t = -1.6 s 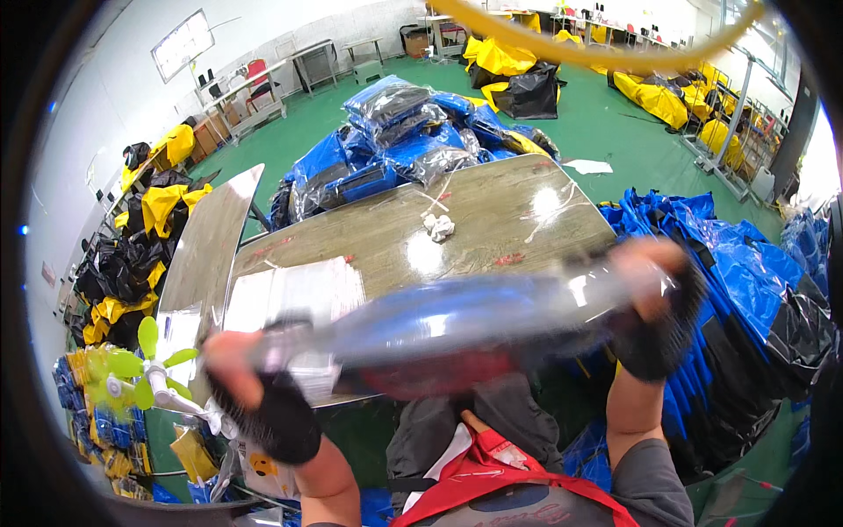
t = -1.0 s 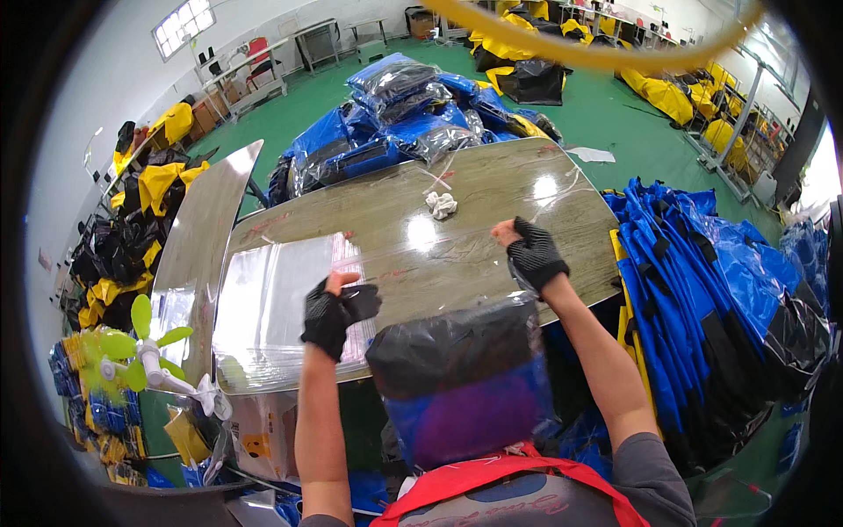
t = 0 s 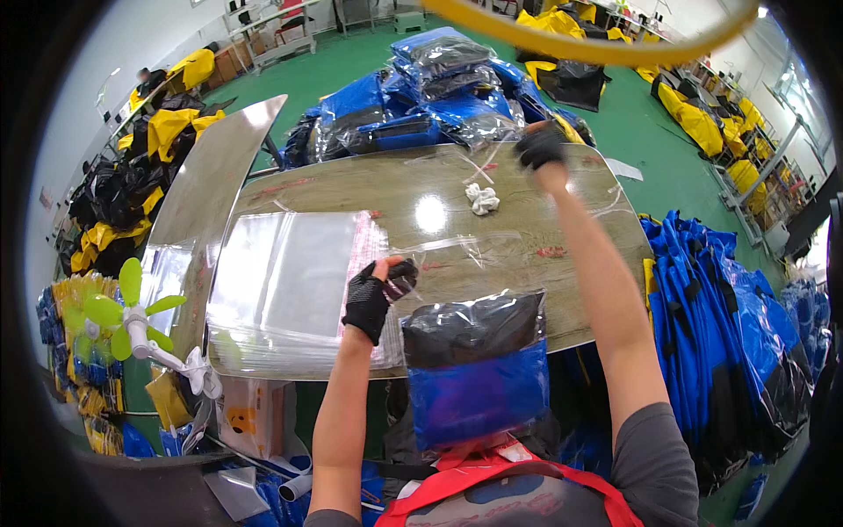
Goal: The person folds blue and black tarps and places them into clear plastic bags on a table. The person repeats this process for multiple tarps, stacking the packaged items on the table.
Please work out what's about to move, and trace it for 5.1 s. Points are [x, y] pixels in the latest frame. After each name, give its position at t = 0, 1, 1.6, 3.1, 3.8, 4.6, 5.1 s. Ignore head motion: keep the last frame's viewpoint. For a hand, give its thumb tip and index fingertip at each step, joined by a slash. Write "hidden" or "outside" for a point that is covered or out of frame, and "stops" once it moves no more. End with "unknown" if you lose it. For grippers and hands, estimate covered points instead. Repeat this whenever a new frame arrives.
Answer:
folded blue and black tarp in clear bag: [476, 369] [459, 369] [475, 376] [459, 68] stops
blue and black tarp: [753, 310] [753, 310] [753, 310] [599, 304] [514, 285] [446, 308] [475, 339]
left hand: [382, 259]/[400, 260] [357, 260]/[380, 255] [388, 360]/[402, 353] [533, 260]/[503, 249] [309, 249]/[308, 244] [489, 304]/[487, 277] [372, 380]/[363, 353]
right hand: [523, 146]/[521, 146] [562, 188]/[563, 181] [554, 334]/[536, 325] [471, 469]/[463, 456] [587, 282]/[600, 259] [598, 305]/[585, 285] [563, 390]/[553, 368]

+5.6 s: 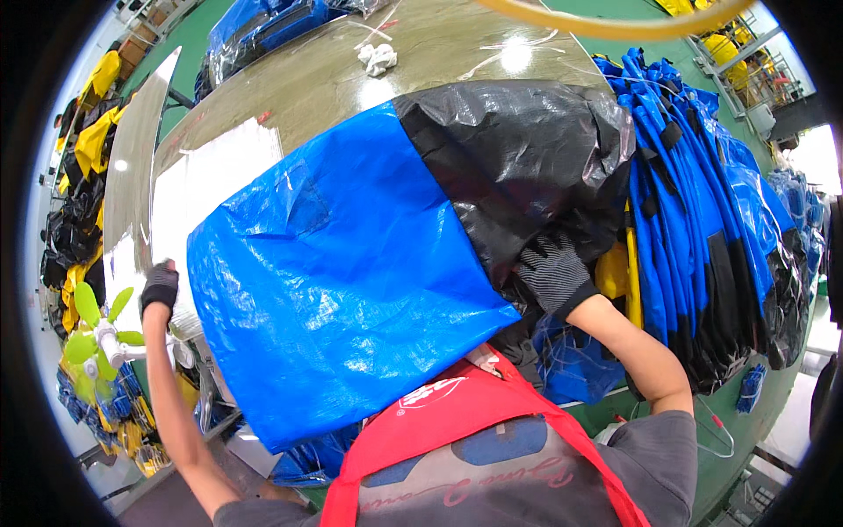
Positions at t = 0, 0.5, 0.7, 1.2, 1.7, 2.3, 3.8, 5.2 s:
blue and black tarp: [402, 250] [427, 249] [426, 241] [392, 219] [357, 219] [386, 207] [332, 216] [419, 193]
left hand: [174, 254]/[169, 251] [494, 215]/[501, 172] [486, 216]/[493, 172] [440, 242]/[462, 219] [237, 339]/[228, 333] [301, 271]/[281, 247] [401, 204]/[412, 166] [467, 180]/[453, 127]
right hand: [525, 275]/[519, 261] [522, 220]/[526, 165] [533, 322]/[528, 283] [478, 167]/[478, 151] [489, 154]/[504, 150] [482, 161]/[493, 147] [448, 236]/[422, 202] [366, 258]/[359, 238]

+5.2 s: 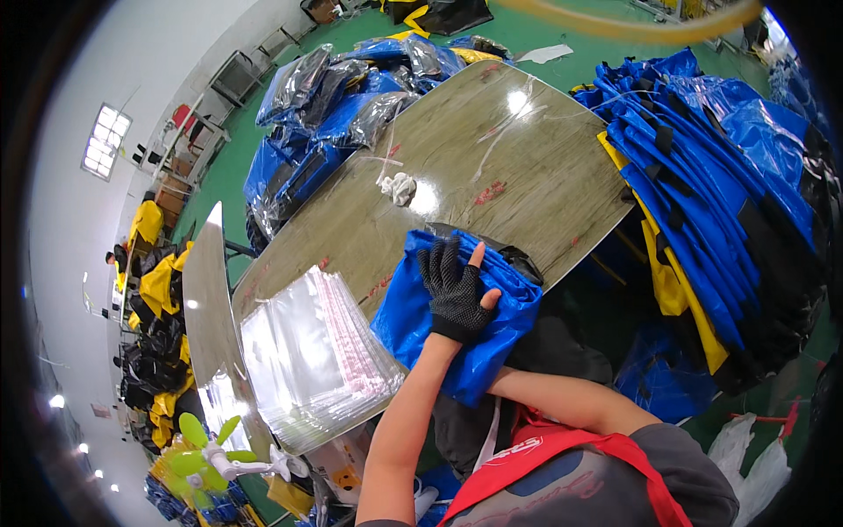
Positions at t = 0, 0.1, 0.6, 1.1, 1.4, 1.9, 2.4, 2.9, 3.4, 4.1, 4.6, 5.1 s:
blue and black tarp: [457, 314] [456, 314] [476, 326] [479, 355] [484, 243] [519, 239] [524, 246] [543, 335] [540, 335] [475, 403] [481, 396] [475, 394]
clear plastic bag: hidden hidden hidden hidden hidden [313, 347] [306, 352] [396, 333] [404, 297] [405, 310] [419, 287] [430, 282]
left hand: [498, 277]/[469, 239] [491, 273]/[475, 239] [478, 273]/[465, 252] [456, 287]/[472, 270] [448, 291]/[437, 282] [390, 220]/[379, 215] [342, 317]/[342, 307] [446, 325]/[437, 303] [432, 322]/[435, 302] [445, 382]/[438, 355] [437, 392]/[425, 366] [391, 391]/[371, 373]
right hand: [443, 365]/[432, 349] [449, 364]/[440, 350] [504, 301]/[491, 265] [538, 311]/[521, 302] [537, 271]/[529, 253] [565, 268]/[551, 260] [585, 262]/[569, 251] [609, 328]/[603, 330] [606, 329]/[595, 333] [518, 315]/[519, 288] [523, 323]/[514, 317] [530, 330]/[529, 337]

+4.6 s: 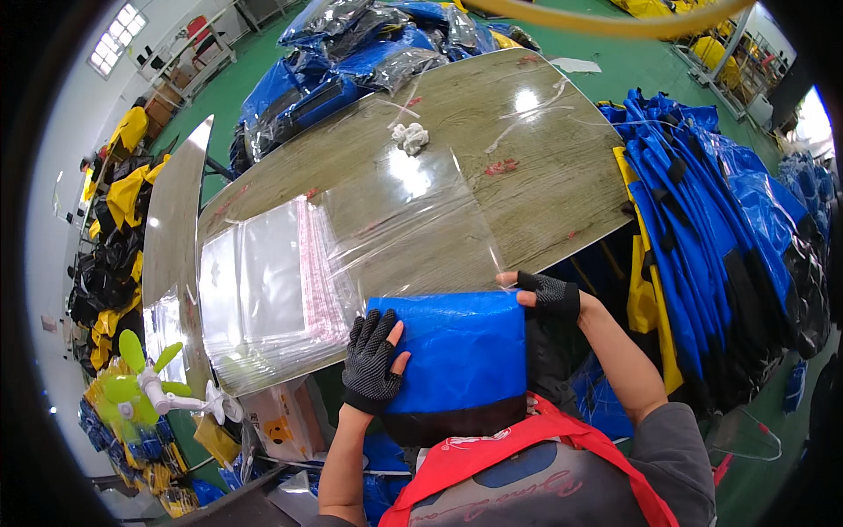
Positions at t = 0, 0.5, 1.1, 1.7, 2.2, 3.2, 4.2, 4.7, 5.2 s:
blue and black tarp: [450, 365] [442, 363] [459, 362] [465, 358] [440, 277] [415, 263] [475, 332] [483, 285] [480, 287]
clear plastic bag: [415, 237] [424, 235] [431, 269] [453, 308] [435, 276] [421, 262] [458, 317] [475, 266] [478, 266]
left hand: [405, 352]/[399, 322] [355, 342]/[335, 319] [417, 396]/[408, 375] [395, 362]/[411, 349] [460, 378]/[455, 353] [258, 305]/[280, 258] [340, 220]/[364, 229] [356, 221]/[373, 225] [436, 298]/[412, 259]
right hand: [509, 299]/[497, 293] [511, 310]/[506, 317] [524, 348]/[524, 337] [508, 316]/[497, 313] [517, 335]/[522, 268] [538, 203]/[512, 194] [363, 228]/[366, 225] [453, 102]/[452, 104] [451, 141]/[453, 143]

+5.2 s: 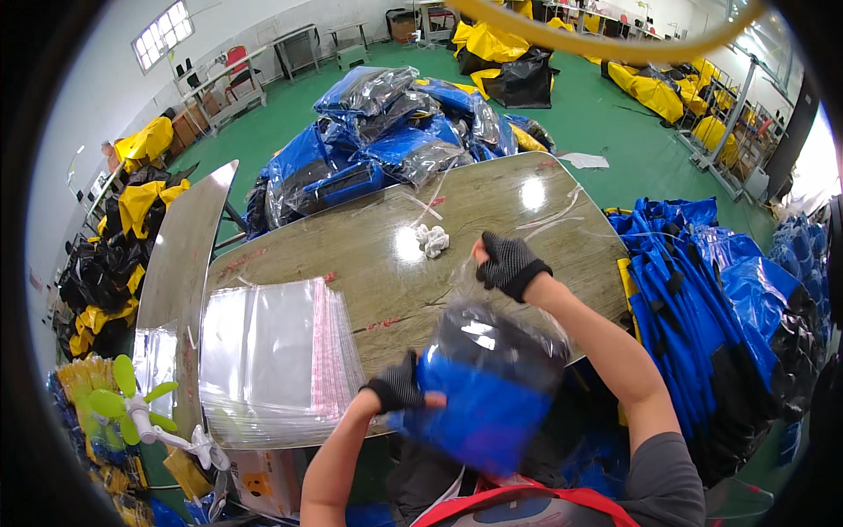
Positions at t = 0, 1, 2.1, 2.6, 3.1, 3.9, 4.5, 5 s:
blue and black tarp: [485, 385] [446, 433] [470, 452] [427, 310] [381, 119] stops
clear plastic bag: [487, 369] [445, 414] [472, 447] [424, 303] [384, 119] stops
blue and black tarp: [757, 290] [757, 290] [757, 290] [788, 338] [702, 373] [509, 394] [447, 346] [426, 338]
left hand: [446, 396]/[425, 355] [354, 330]/[360, 338] [428, 401]/[424, 370] [318, 300]/[349, 286] [547, 279]/[540, 274] [294, 348]/[316, 344] [246, 331]/[256, 342] [251, 343]/[245, 343]
right hand: [479, 255]/[480, 256] [631, 178]/[624, 181] [459, 420]/[451, 386] [721, 262]/[725, 258] [484, 511]/[468, 486] [604, 284]/[628, 274] [613, 282]/[611, 280] [593, 344]/[599, 321]

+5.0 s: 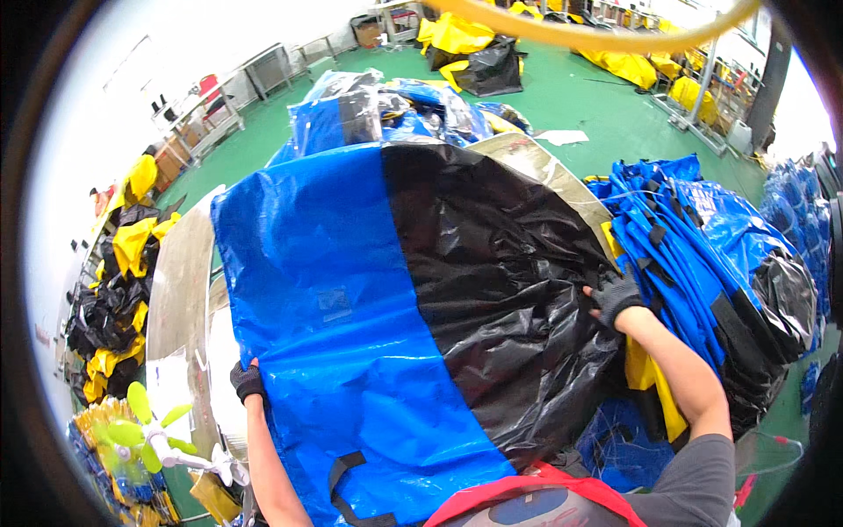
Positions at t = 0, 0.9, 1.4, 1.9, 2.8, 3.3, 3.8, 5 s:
blue and black tarp: [408, 323] [392, 304] [441, 372] [438, 377] [443, 382] [453, 360] [414, 373] [451, 340]
left hand: [254, 362]/[249, 363] [336, 361]/[309, 337] [411, 379]/[400, 347] [273, 473]/[260, 453] [359, 441]/[339, 412] [497, 365]/[507, 339] [286, 478]/[265, 467] [452, 353]/[428, 315]
right hand: [584, 309]/[586, 286] [484, 181]/[495, 127] [585, 360]/[576, 348] [543, 405]/[520, 394] [537, 414]/[524, 376] [489, 317]/[498, 304] [474, 301]/[483, 297] [520, 324]/[512, 304]

